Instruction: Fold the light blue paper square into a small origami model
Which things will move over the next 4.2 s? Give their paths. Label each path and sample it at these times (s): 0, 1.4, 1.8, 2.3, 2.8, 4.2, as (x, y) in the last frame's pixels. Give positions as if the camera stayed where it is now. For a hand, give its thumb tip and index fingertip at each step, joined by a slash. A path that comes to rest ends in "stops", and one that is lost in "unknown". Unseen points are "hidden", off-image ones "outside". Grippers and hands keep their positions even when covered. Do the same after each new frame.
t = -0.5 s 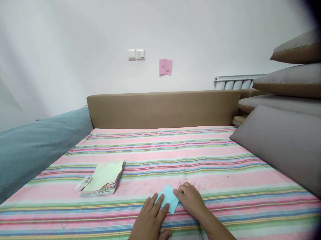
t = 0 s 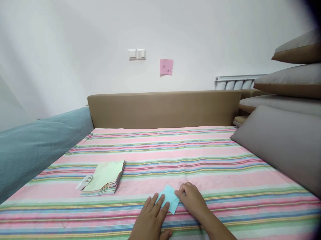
right hand: (177, 190)/(181, 197) (181, 194)/(178, 196) (177, 195)/(176, 195) (175, 193)/(174, 195) (176, 191)/(176, 198) (175, 200)/(166, 195)

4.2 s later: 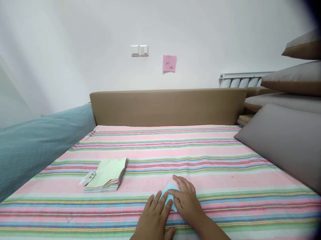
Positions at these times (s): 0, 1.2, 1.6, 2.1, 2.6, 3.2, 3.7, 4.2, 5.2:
left hand: (170, 231)/(174, 201) (170, 231)/(174, 202) (170, 230)/(173, 201) (170, 230)/(173, 201) (170, 229)/(173, 201) (170, 228)/(173, 201) (170, 230)/(173, 201) (170, 229)/(173, 201) (165, 235)/(170, 199)
right hand: (177, 198)/(168, 192) (178, 202)/(169, 192) (177, 202)/(172, 187) (177, 206)/(175, 191) (180, 203)/(185, 185) (184, 183)/(182, 190) (181, 184)/(179, 191) (182, 186)/(181, 195) (169, 211)/(164, 190)

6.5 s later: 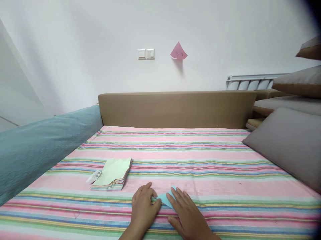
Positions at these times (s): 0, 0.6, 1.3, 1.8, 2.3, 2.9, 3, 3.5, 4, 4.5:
light blue origami paper: (165, 199) (166, 197) (171, 196) (171, 194) (172, 195) (173, 195) (173, 195) (173, 195) stops
left hand: (156, 201)/(156, 199) (154, 201)/(156, 198) (152, 198)/(155, 199) (151, 200)/(155, 199) (149, 201)/(154, 201) (148, 203)/(154, 201) (148, 204)/(154, 201) (151, 201)/(157, 197) stops
right hand: (170, 220)/(166, 195) (168, 226)/(165, 203) (164, 220)/(165, 204) (154, 223)/(159, 199) (153, 226)/(156, 200) (151, 223)/(155, 200) (151, 221)/(155, 200) (153, 222)/(157, 201) (162, 209)/(162, 195) (168, 206)/(164, 199)

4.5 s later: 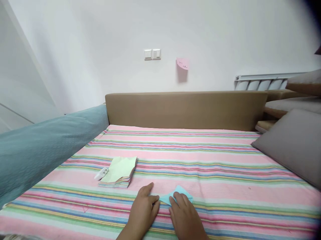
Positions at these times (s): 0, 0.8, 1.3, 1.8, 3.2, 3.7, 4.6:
left hand: (156, 200)/(159, 198) (162, 221)/(174, 201) (164, 221)/(177, 203) (164, 224)/(178, 204) (165, 228)/(162, 199) outside/(180, 205) outside/(177, 207)
right hand: (173, 205)/(169, 199) (178, 214)/(176, 196) (184, 216)/(184, 193) (182, 213)/(185, 187) unknown

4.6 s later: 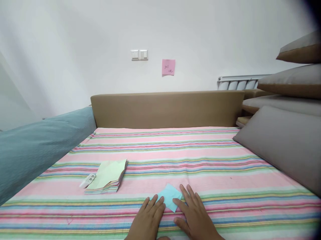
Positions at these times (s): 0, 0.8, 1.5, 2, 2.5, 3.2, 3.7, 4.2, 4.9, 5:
light blue origami paper: (170, 197) (170, 197) (164, 199) (169, 198) (166, 196) (167, 196) (164, 198) stops
left hand: outside/(168, 205) outside/(169, 206) outside/(169, 207) outside/(168, 206) outside/(166, 206) (159, 216)/(166, 193) (151, 218)/(155, 196) (151, 214)/(156, 196) (157, 230)/(159, 203) (156, 230)/(157, 203)
right hand: (174, 222)/(173, 201) (177, 208)/(178, 191) (163, 210)/(162, 191) (177, 211)/(177, 192) (168, 207)/(164, 192) (167, 208)/(163, 193) unknown

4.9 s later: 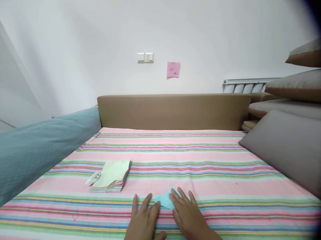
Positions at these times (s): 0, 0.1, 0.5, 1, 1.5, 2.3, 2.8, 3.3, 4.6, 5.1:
light blue origami paper: (166, 199) (166, 199) (165, 198) (171, 197) (171, 197) (173, 199) (174, 199) (172, 198) stops
left hand: (159, 232)/(162, 204) (158, 231)/(160, 205) (151, 210)/(151, 206) (172, 223)/(172, 198) (170, 221)/(172, 199) (173, 232)/(170, 200) (179, 232)/(170, 203) (167, 208)/(170, 198) (161, 228)/(159, 199) (163, 217)/(159, 191)
right hand: (174, 210)/(167, 195) (174, 210)/(167, 195) (173, 209)/(166, 195) (172, 210)/(166, 194) (171, 210)/(166, 194) (176, 213)/(178, 193) (176, 213)/(178, 192) (172, 212)/(170, 189) (177, 220)/(176, 195) (176, 219)/(176, 194)

